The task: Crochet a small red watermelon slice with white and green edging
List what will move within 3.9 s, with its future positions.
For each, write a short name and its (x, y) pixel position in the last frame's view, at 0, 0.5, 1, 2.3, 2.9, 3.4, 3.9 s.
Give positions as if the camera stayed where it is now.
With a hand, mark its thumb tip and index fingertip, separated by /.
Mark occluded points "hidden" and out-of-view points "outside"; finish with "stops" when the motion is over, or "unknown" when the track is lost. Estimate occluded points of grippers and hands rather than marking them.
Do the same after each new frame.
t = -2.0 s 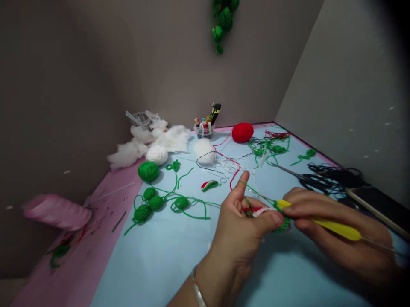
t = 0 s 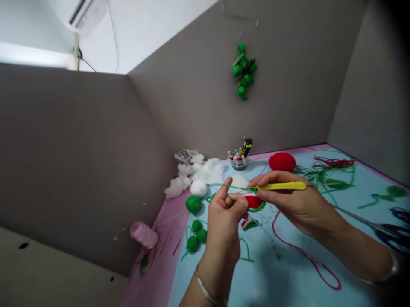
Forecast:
yellow-handled crochet hook: (282, 186) (301, 185) (288, 173) (303, 174) (306, 194) (309, 230) hidden
crocheted watermelon piece in progress: (253, 202) (265, 195) (266, 196) (260, 195) (254, 189) (265, 205) (262, 210)
left hand: (253, 197)/(231, 178) (275, 188)/(242, 168) (271, 188)/(240, 169) (262, 189)/(235, 166) (256, 184)/(228, 163) (276, 204)/(233, 175) (262, 212)/(231, 170)
right hand: (256, 193)/(258, 187) (268, 185)/(269, 189) (268, 178)/(274, 179) (275, 183)/(275, 181) (270, 191)/(262, 189) (281, 204)/(260, 202) unknown

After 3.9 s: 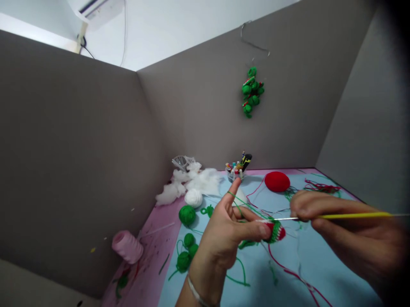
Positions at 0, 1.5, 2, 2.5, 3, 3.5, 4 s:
yellow-handled crochet hook: hidden (332, 214) (325, 207) (319, 207) (313, 207) (318, 232) (319, 200)
crocheted watermelon piece in progress: (273, 231) (273, 233) (269, 231) (272, 238) (272, 222) (275, 230) (277, 232)
left hand: (282, 236)/(235, 184) (283, 233)/(243, 189) (291, 234)/(242, 184) (298, 244)/(257, 192) (288, 222)/(260, 192) (295, 227)/(246, 189) (291, 229)/(241, 188)

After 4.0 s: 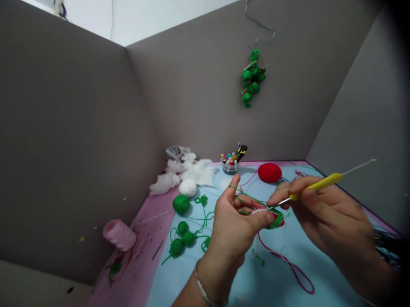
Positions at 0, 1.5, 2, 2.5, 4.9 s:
yellow-handled crochet hook: (315, 187) (326, 195) (299, 235) (343, 209) hidden
left hand: (285, 216)/(236, 178) (289, 228)/(248, 177) (287, 212)/(245, 174) (287, 225)/(254, 178) (287, 224)/(255, 179)
right hand: (305, 188)/(291, 193) (313, 201)/(301, 200) (281, 225)/(281, 216) (327, 211)/(315, 207) unknown

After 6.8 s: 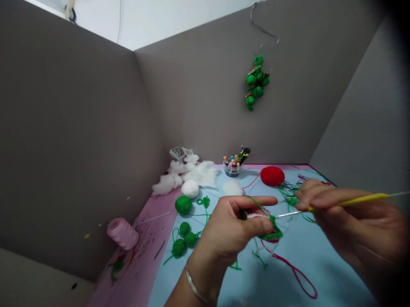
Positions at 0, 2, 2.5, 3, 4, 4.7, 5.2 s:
yellow-handled crochet hook: hidden hidden hidden hidden (321, 194) (324, 242) (343, 265)
crocheted watermelon piece in progress: (269, 229) (273, 218) (272, 217) (266, 214) (271, 224) (278, 226) (295, 248)
left hand: (298, 229)/(281, 203) (284, 213)/(270, 191) (284, 211)/(269, 192) (287, 209)/(265, 187) (299, 223)/(275, 191) (295, 214)/(250, 173) (310, 246)/(273, 184)

